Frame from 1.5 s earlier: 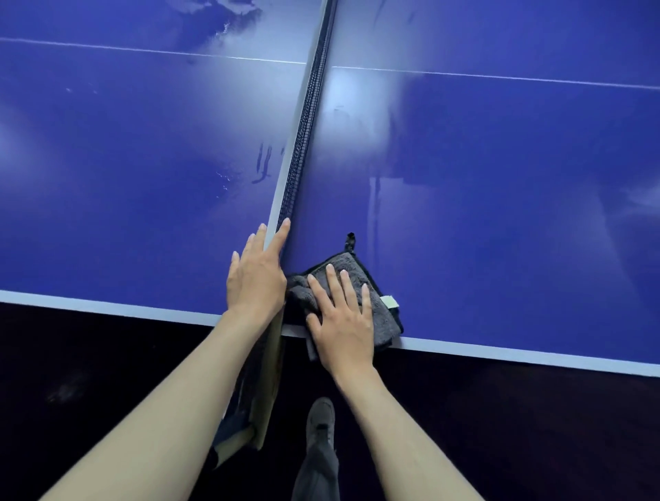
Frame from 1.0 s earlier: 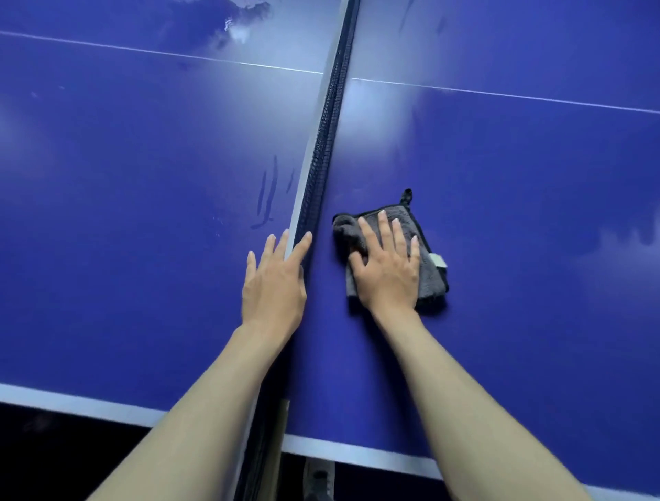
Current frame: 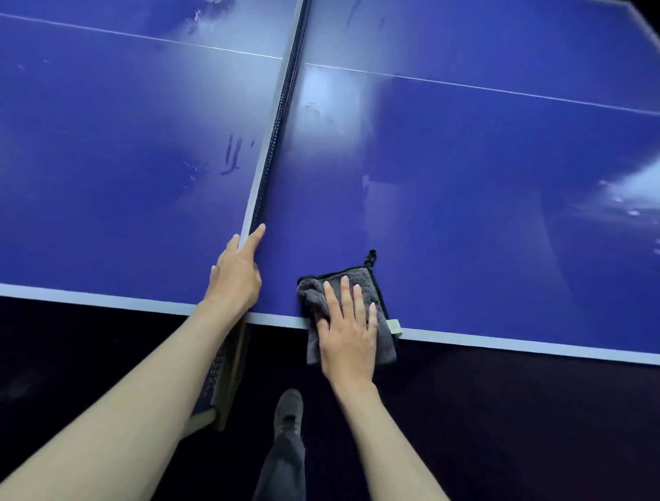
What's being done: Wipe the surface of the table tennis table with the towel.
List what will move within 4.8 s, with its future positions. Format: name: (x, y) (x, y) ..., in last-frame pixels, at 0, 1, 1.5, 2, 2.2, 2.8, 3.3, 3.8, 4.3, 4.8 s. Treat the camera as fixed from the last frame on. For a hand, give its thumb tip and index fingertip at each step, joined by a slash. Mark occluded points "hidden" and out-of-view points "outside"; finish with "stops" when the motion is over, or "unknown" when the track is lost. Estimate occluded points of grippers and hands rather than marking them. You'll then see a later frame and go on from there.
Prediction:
gray towel with black trim: (348, 313) (372, 184) (383, 309) (393, 236) (398, 190) (412, 243) (427, 267) (434, 175) (456, 294) (473, 220)
left hand: (248, 266)/(260, 226) (273, 210)/(277, 188) (281, 264)/(285, 238) (326, 223)/(335, 199) (336, 218)/(338, 204) (343, 224)/(338, 205) (370, 223)/(368, 203) (363, 225)/(369, 199) (400, 250)/(391, 228) (416, 229)/(415, 212)
right hand: (327, 321)/(332, 286) (350, 180)/(359, 158) (358, 310)/(367, 278) (369, 231)/(380, 209) (376, 184)/(386, 163) (389, 239)/(398, 215) (401, 261)/(416, 237) (411, 166)/(419, 153) (428, 296)/(440, 268) (452, 210)/(462, 194)

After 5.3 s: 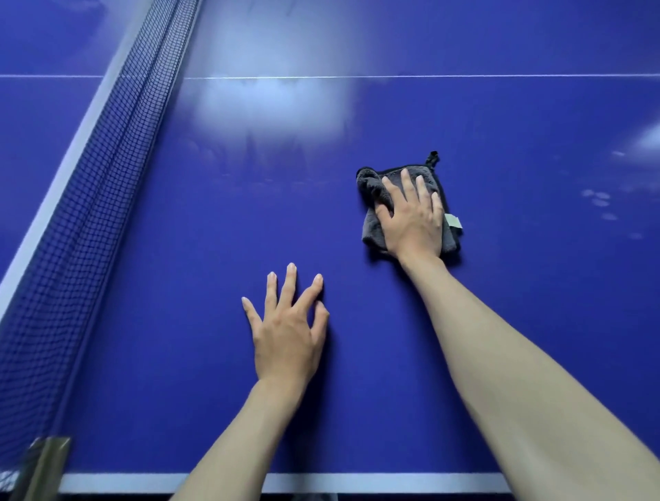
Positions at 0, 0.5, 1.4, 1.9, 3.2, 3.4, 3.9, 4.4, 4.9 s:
gray towel with black trim: (408, 210) (447, 414) (456, 229) (497, 411) (524, 395) (529, 414) (515, 375) (290, 411) (145, 399)
left hand: (316, 306)/(316, 280) (361, 306)/(351, 267) (387, 286)/(385, 263) (413, 278)/(416, 243) (423, 266)/(413, 234) (421, 261)/(415, 233) (350, 273)/(365, 243) (109, 240)/(121, 199) (102, 271)/(120, 231)
right hand: (380, 206)/(389, 180) (414, 415)/(426, 367) (430, 222)/(439, 194) (464, 407)/(480, 365) (495, 398)/(498, 349) (496, 413)/(504, 364) (484, 359)/(494, 324) (260, 402)/(287, 359) (114, 404)/(128, 354)

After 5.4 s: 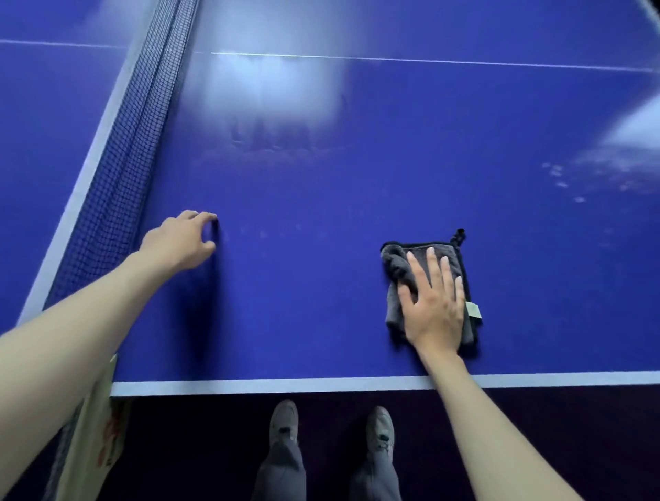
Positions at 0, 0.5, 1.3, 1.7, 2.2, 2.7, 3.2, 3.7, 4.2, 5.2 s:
gray towel with black trim: (427, 292) (385, 276) (266, 254) (462, 247) (444, 229) (247, 197) (197, 187) (392, 164) (469, 157) (195, 132)
left hand: (207, 243)/(213, 217) (174, 212)/(182, 197) (179, 197)/(183, 177) (275, 200)/(281, 187) (282, 192)/(287, 191) (170, 119)/(178, 114) (186, 109)/(192, 108) (273, 126)/(280, 119) (278, 138)/(287, 128) (131, 90)/(144, 85)
right hand: (404, 284)/(416, 255) (357, 267)/(376, 240) (243, 259)/(246, 227) (445, 246)/(446, 215) (425, 225)/(432, 199) (227, 194)/(240, 166) (172, 193)/(179, 164) (374, 163)/(378, 137) (448, 150)/(456, 132) (173, 130)/(178, 107)

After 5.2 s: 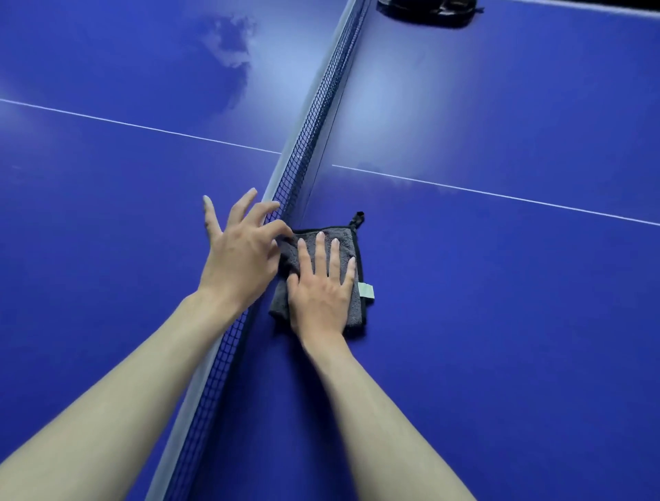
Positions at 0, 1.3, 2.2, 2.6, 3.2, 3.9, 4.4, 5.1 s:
gray towel with black trim: (320, 277) (619, 253) (350, 220) (319, 371) outside hidden hidden hidden
left hand: (268, 245)/(284, 239) (385, 246)/(388, 225) (241, 302)/(259, 255) (192, 439)/(202, 362) outside unknown
right hand: (297, 274)/(307, 242) (600, 237)/(617, 218) (326, 219)/(327, 194) (287, 378)/(280, 355) outside unknown

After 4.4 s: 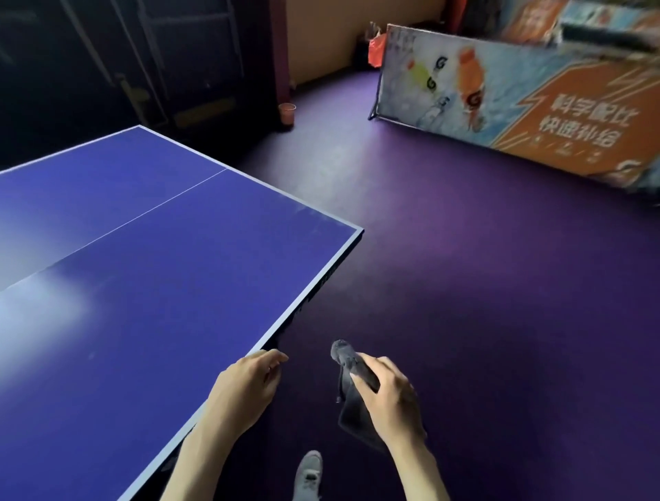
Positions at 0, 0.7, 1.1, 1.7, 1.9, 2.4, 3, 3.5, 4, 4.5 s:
gray towel with black trim: (361, 395) (412, 256) (427, 188) (376, 124) (369, 107) (346, 94) (296, 89) (243, 87) (194, 83) (163, 96)
left hand: (277, 366)/(287, 358) (368, 236)/(374, 234) (417, 174)/(408, 171) (367, 117)/(361, 109) (361, 101)/(354, 95) (335, 82)/(331, 78) (293, 91)/(278, 82) (236, 84)/(232, 87) (197, 84)/(182, 82) (169, 94)/(152, 94)
right hand: (352, 374)/(357, 356) (404, 244)/(407, 237) (415, 183)/(414, 181) (385, 135)/(383, 143) (372, 127)/(370, 136) (350, 97)/(345, 103) (298, 88)/(289, 81) (247, 88)/(238, 81) (198, 81)/(181, 77) (166, 98)/(147, 92)

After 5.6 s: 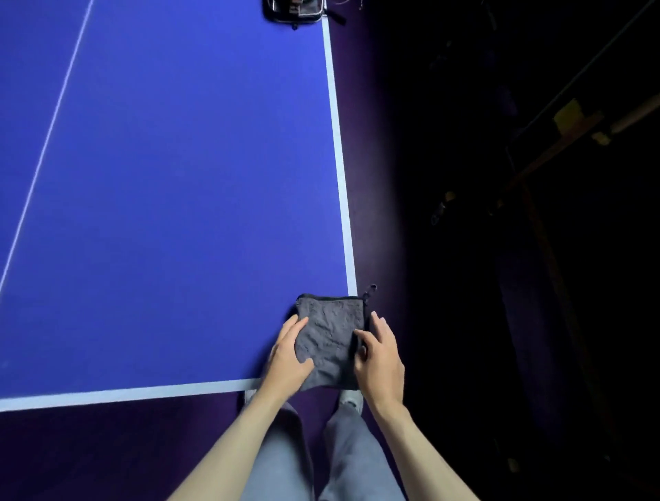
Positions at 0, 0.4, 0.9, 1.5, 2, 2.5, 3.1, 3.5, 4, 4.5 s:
gray towel with black trim: (331, 341) (331, 337) (328, 340) (176, 344) (267, 326) (305, 307) (191, 281) (324, 251) (237, 238) (222, 225)
left hand: (309, 361)/(308, 320) (294, 357)/(289, 327) (212, 363)/(208, 338) (115, 357)/(118, 340) (156, 336)/(156, 319) (145, 315)/(148, 295) (126, 290)/(125, 270) (152, 238)/(151, 223) (151, 244)/(153, 226) (133, 211)/(137, 194)
right hand: (362, 349)/(353, 334) (310, 337)/(314, 306) (302, 344)/(315, 303) (141, 344)/(156, 307) (240, 325)/(250, 291) (282, 300)/(298, 270) (166, 284)/(168, 252) (304, 255)/(305, 224) (215, 242)/(216, 212) (203, 227)/(204, 199)

